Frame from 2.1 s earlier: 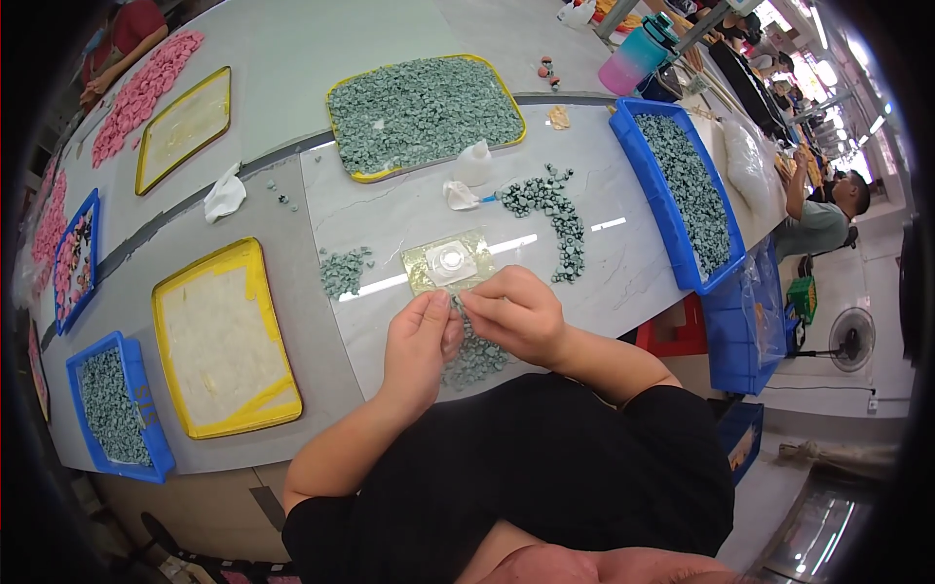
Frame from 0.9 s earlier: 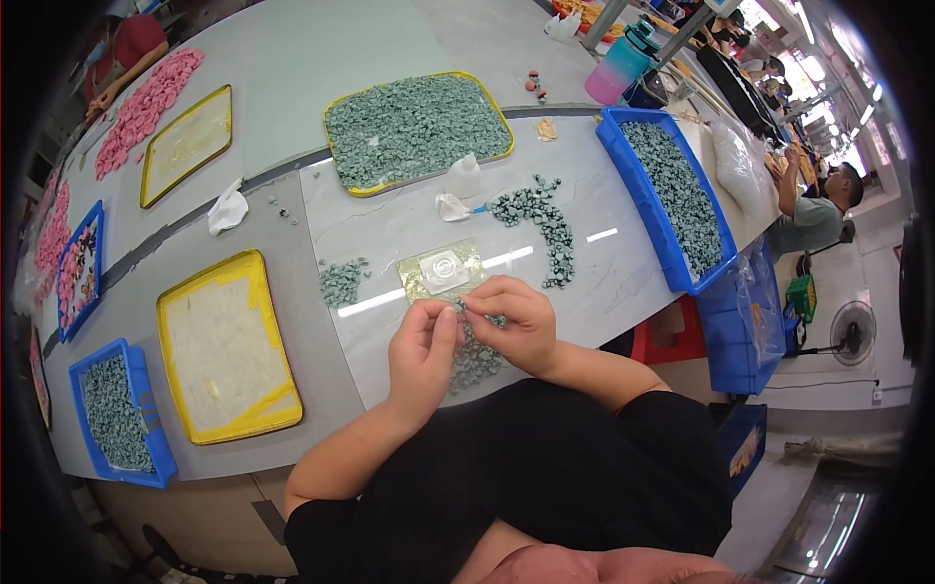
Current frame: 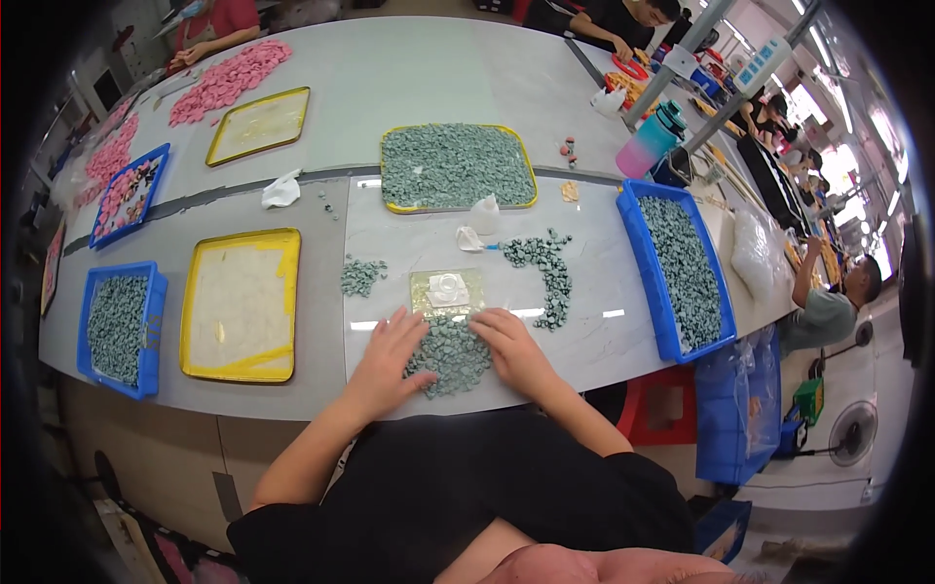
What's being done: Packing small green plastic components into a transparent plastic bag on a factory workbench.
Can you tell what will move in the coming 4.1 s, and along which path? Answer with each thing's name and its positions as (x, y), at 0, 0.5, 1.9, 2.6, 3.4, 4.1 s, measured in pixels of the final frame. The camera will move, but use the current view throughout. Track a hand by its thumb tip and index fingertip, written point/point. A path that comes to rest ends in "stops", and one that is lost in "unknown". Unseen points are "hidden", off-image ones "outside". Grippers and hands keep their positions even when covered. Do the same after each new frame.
handful of light green plastic parts: (361, 276) (368, 276) hidden (324, 267) hidden hidden
left hand: (433, 373)/(425, 328) (392, 311)/(353, 271) (414, 244)/(404, 255) (337, 260)/(347, 261) (404, 278)/(379, 289) (389, 270)/(373, 284)
right hand: (494, 342)/(475, 324) (526, 366)/(517, 349) (567, 378)/(560, 364) (553, 375)/(546, 359) stops

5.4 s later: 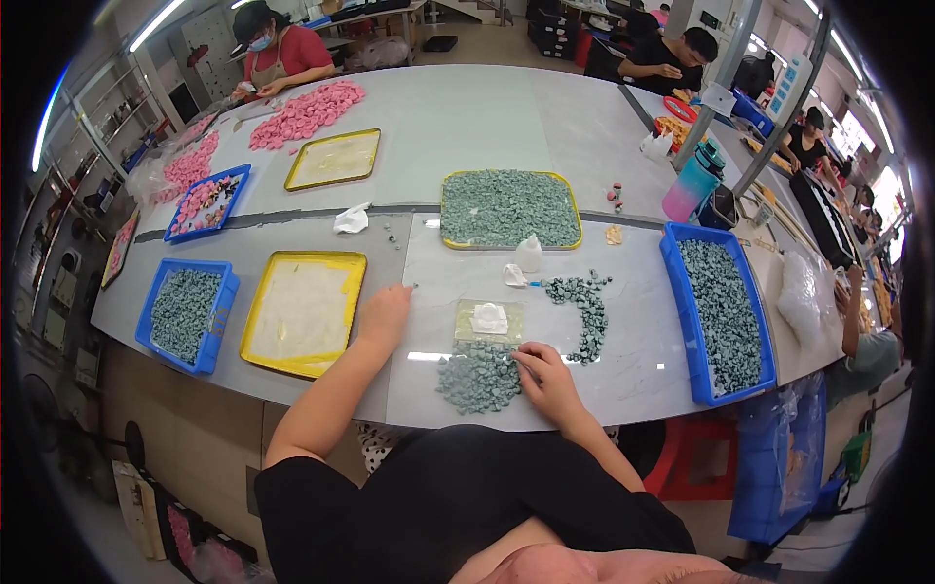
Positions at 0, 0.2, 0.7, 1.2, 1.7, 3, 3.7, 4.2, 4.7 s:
handful of light green plastic parts: hidden hidden hidden (427, 271) (426, 280) hidden (420, 283) (426, 284) (438, 287)
pile of dark green plastic parts: (586, 307) (586, 307) (586, 307) (586, 307) (563, 280) (564, 297) (555, 271) (552, 289) (557, 288)
white tissue with blue-tipped nozzle: (517, 276) (517, 276) (517, 276) (517, 276) (517, 276) (517, 276) (492, 267) stops
left hand: (413, 294)/(398, 303) (422, 276)/(409, 285) (422, 274)/(414, 279) (432, 251)/(439, 256) (436, 261)/(443, 267) unknown
right hand: (523, 369)/(517, 355) (525, 369)/(519, 356) (529, 362)/(523, 349) (520, 332)/(516, 321) (533, 268)/(529, 258) (531, 267)/(523, 256) (492, 256)/(487, 247) (551, 282)/(538, 261) (537, 301)/(549, 260)

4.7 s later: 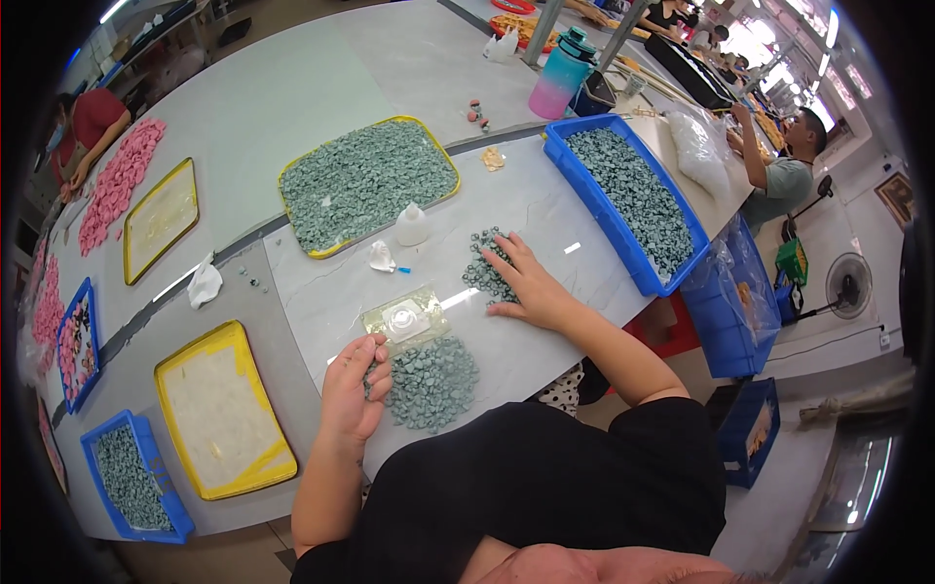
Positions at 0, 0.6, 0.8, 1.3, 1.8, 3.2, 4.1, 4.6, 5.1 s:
handful of light green plastic parts: (368, 380) (343, 374) (328, 366) (348, 369) (339, 381) (333, 376) (325, 368) stops
small green plastic part: hidden hidden hidden hidden (409, 319) (360, 321) (359, 325) (349, 349) (343, 354)
left hand: (366, 344)/(381, 339) (341, 343)/(350, 341) (333, 340)/(342, 335) (345, 344)/(361, 346) (341, 347)/(351, 333) (335, 348)/(341, 351) (336, 354)/(346, 364) stops
right hand: (491, 312)/(485, 253) (446, 294)/(441, 286) (439, 297)/(430, 286) (426, 315)/(419, 305) (421, 330)/(418, 320) (386, 332)/(364, 318) (377, 336)/(361, 325) (358, 355)/(358, 352) (358, 360)/(348, 352)

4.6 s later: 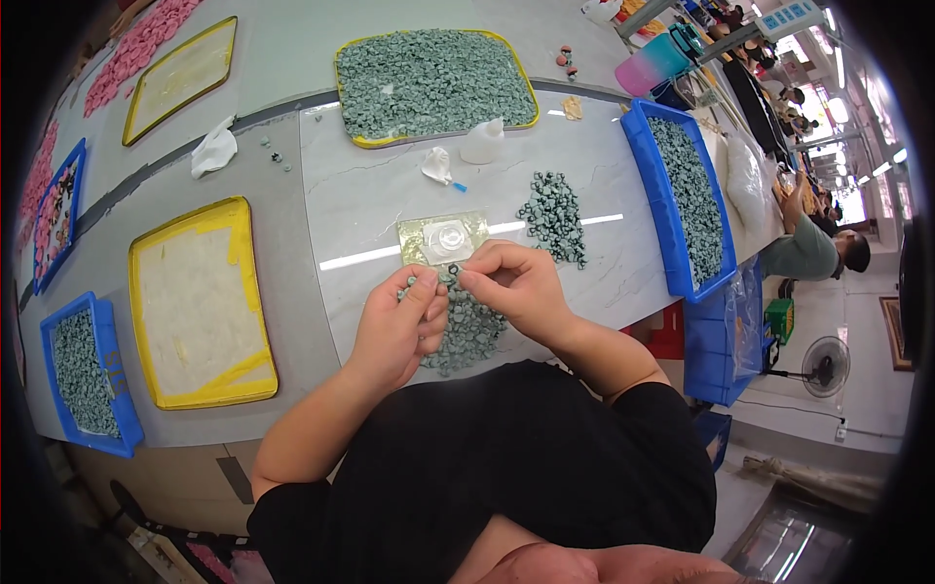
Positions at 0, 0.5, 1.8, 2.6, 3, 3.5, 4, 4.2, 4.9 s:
handful of light green plastic parts: (405, 291) (407, 290) (419, 296) (396, 275) (394, 279) (386, 280) (391, 281) (391, 286) (390, 301)
small green plastic part: hidden hidden hidden (485, 233) (466, 232) (463, 232) (460, 248) (448, 263) (428, 287)
left hand: (429, 272)/(438, 289) (432, 275)/(440, 289) (452, 285)/(457, 297) (424, 260)/(432, 252) (423, 260)/(433, 251) (418, 259)/(427, 258) (417, 260)/(419, 267) (414, 260)/(418, 278) (414, 273)/(419, 295)
right hand: (465, 281)/(467, 278) (465, 289)/(465, 276) (549, 253)/(537, 241) (499, 250)/(492, 235) (489, 252)/(477, 230) (485, 253)/(470, 234) (469, 256)/(471, 255) (459, 273)/(461, 260) (443, 303)/(439, 291)

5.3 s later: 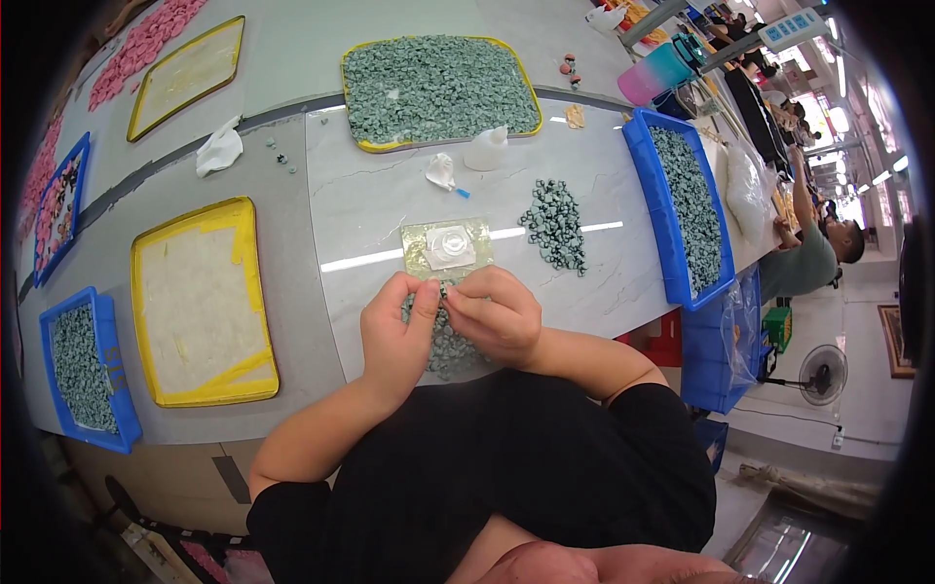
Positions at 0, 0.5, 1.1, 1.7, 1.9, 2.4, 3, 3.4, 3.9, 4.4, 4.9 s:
handful of light green plastic parts: (408, 307) (404, 295) (399, 281) (397, 274) (396, 278) (402, 283) (410, 289) (415, 293) (406, 307) (412, 315) (429, 315)
small green plastic part: hidden hidden (496, 237) (498, 240) (494, 236) (469, 239) (465, 266) (453, 274) (445, 283) (449, 290) hidden
left hand: (431, 285)/(429, 302) (452, 289)/(453, 313) (428, 266)/(438, 265) (426, 257)/(429, 246) (419, 254)/(423, 257) (420, 257)/(430, 275) (439, 270)/(444, 282) (439, 275)/(441, 290) (431, 280)/(431, 302) (441, 290)/(435, 299) (457, 297)/(448, 306)
right hand: (452, 304)/(451, 292) (542, 239)/(535, 229) (506, 245)/(500, 233) (506, 252)/(503, 241) (504, 252)/(500, 238) (492, 261)/(478, 237) (479, 276)/(480, 262) (468, 292)/(467, 279) (465, 294)/(458, 278) (466, 300)/(460, 284) (500, 267)/(492, 252)

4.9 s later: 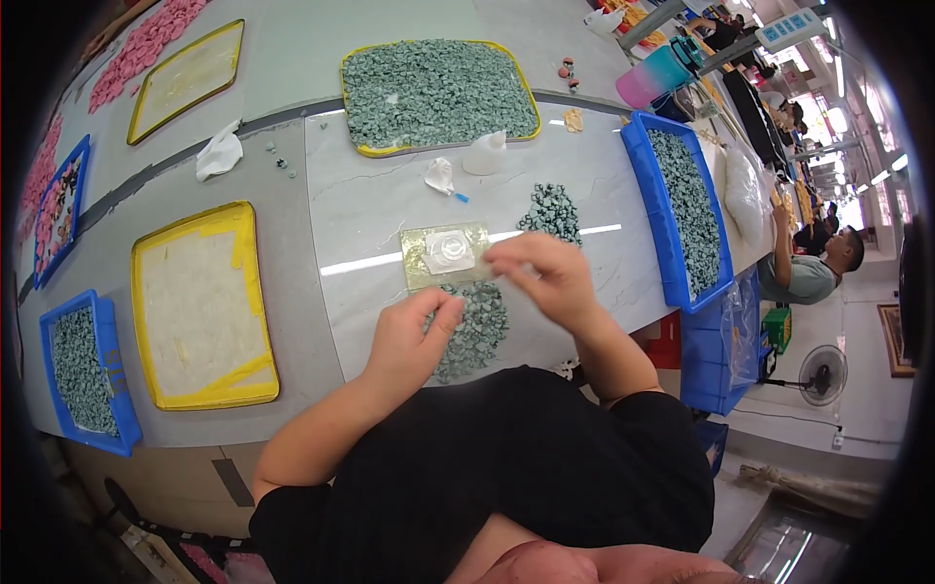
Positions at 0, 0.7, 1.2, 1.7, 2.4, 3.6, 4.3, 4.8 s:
handful of light green plastic parts: (428, 320) (411, 296) (422, 299) (422, 306) (404, 290) hidden (409, 319) (433, 318)
small green plastic part: hidden (515, 228) (459, 287) (465, 288) (462, 247) (441, 296) (447, 309) hidden
left hand: (456, 302)/(447, 311) (437, 285)/(450, 284) (450, 284)/(460, 289) (450, 291)/(459, 289) (433, 276)/(437, 271) (427, 279)/(427, 321) (435, 295)/(436, 326) (438, 293)/(450, 312)
right hand: (498, 273)/(491, 258) (522, 236)/(516, 223) (478, 295)/(472, 278) (481, 299)/(474, 279) (487, 266)/(470, 247) (465, 316)/(456, 298) (464, 317)/(460, 307) (537, 234)/(527, 222)

